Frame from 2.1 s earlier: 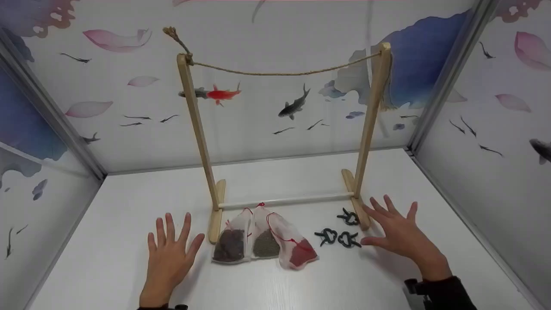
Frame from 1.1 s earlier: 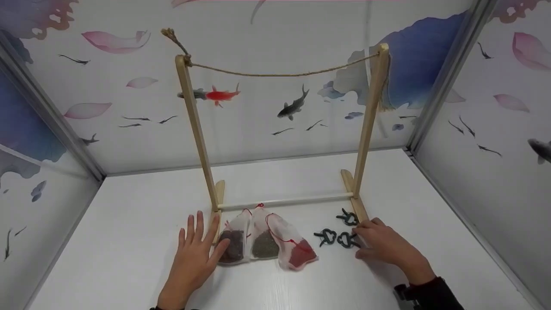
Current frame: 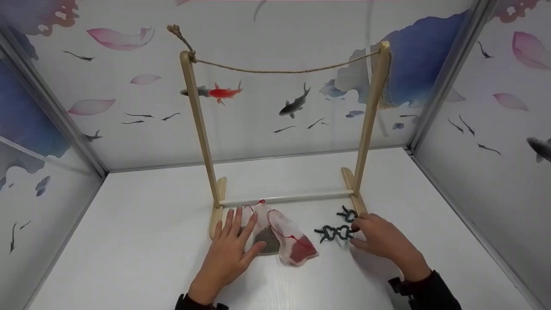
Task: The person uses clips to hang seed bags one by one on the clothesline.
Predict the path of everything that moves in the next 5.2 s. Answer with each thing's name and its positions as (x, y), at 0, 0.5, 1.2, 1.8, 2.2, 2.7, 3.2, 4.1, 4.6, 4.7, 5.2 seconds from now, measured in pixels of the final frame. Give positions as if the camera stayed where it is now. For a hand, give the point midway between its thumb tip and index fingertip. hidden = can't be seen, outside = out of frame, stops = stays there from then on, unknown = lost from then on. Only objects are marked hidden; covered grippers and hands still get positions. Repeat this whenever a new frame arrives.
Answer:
dark green clip: (345, 232) (313, 216) (303, 226) (300, 230) (299, 230) (297, 227) (294, 220) (301, 224) (303, 223) (304, 222) (310, 214)
left hand: (265, 229) (294, 216) (306, 228) (305, 231) (305, 232) (304, 230) (300, 222) (305, 226) (306, 226) (305, 225) (286, 212)
right hand: (355, 237) (324, 220) (316, 229) (313, 232) (312, 233) (310, 230) (312, 224) (314, 229) (316, 228) (317, 227) (323, 221)

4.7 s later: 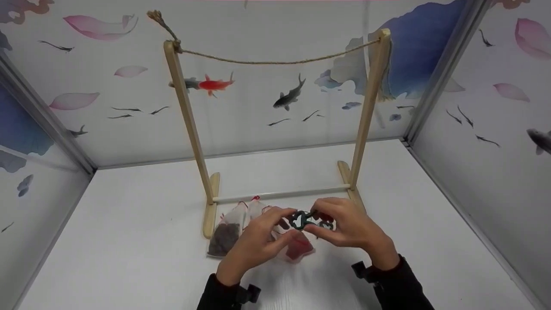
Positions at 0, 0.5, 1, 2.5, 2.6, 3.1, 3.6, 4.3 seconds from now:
mesh bag of red seeds: (296, 245) (296, 245) (296, 245) (292, 236) (292, 236) (292, 231) (304, 201) (324, 128)
dark green clip: (300, 220) (306, 212) (305, 210) (305, 208) (305, 208) (311, 204) (337, 175) (359, 74)
left hand: (301, 223) (282, 209) (269, 218) (275, 231) (275, 230) (284, 222) (299, 197) (316, 116)
right hand: (313, 225) (319, 219) (321, 218) (322, 217) (322, 216) (328, 212) (355, 185) (380, 86)

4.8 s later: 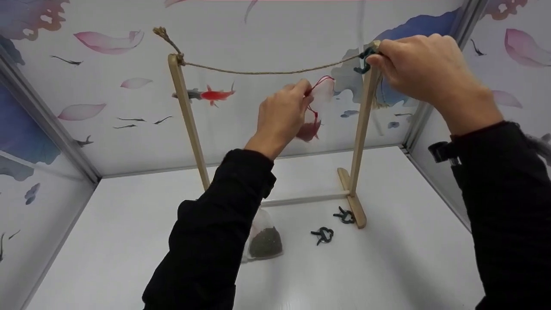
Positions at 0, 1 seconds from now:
left hand: (315, 99) (317, 87)

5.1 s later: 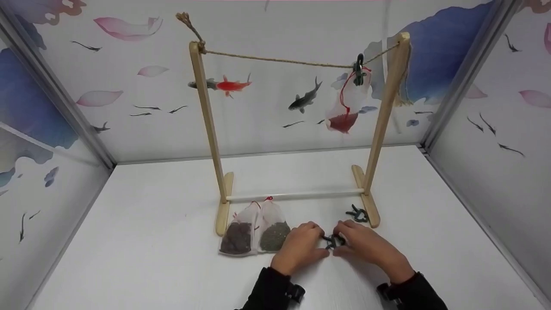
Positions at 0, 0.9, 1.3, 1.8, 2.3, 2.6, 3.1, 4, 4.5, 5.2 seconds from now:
dark green clip: (333, 241) (335, 241) (329, 237) (320, 234) (312, 231) (305, 227) (299, 226) (260, 214) (256, 216) (255, 217)
left hand: (329, 243) (329, 241) (323, 237) (315, 234) (307, 230) (302, 228) (294, 224) (255, 215) (251, 217) (251, 218)
right hand: (338, 243) (338, 245) (331, 242) (322, 239) (314, 235) (307, 231) (303, 224) (284, 216) (284, 223) (286, 224)

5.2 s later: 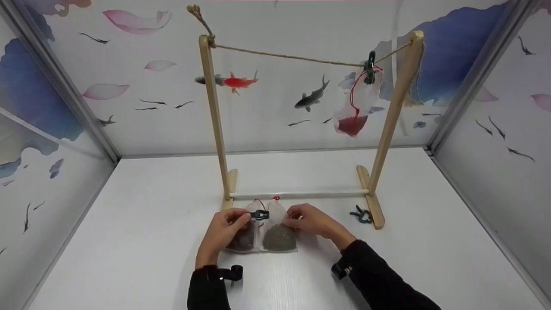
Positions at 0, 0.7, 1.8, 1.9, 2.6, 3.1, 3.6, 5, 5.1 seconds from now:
mesh bag of green seeds: (279, 228) (280, 226) (283, 192) (285, 188) (300, 157) (310, 113) (312, 100) (320, 97) (320, 98)
dark green clip: (259, 214) (257, 210) (249, 189) (250, 188) (266, 159) (282, 103) (293, 68) (318, 71) (318, 70)
left hand: (255, 216) (253, 211) (243, 193) (244, 193) (259, 164) (275, 108) (289, 70) (320, 69) (323, 69)
right hand: (289, 223) (290, 221) (296, 187) (299, 183) (314, 151) (328, 111) (329, 98) (332, 90) (332, 92)

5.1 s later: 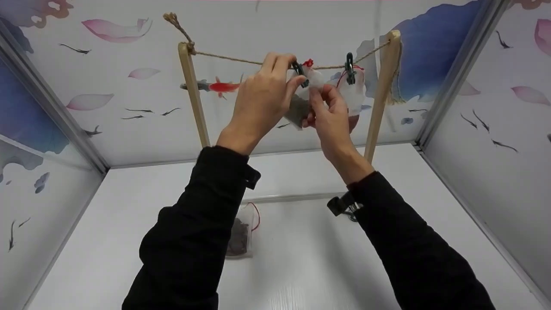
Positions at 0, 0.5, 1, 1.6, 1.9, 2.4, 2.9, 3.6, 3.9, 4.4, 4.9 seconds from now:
mesh bag of green seeds: (302, 100) (301, 108) (300, 116) stops
dark green clip: (352, 216) (352, 216) (352, 216) (352, 216) (352, 216) (352, 216) (352, 216) (350, 213) (348, 216) (345, 222) (335, 223)
left hand: (303, 71) (304, 78) (300, 97) (295, 122) (293, 138) (291, 160) (289, 192) (300, 217) stops
right hand: (314, 93) (312, 105) (311, 114) (319, 123) (323, 131) (334, 153) (345, 197) (351, 216) (349, 225) (346, 227) (336, 229)

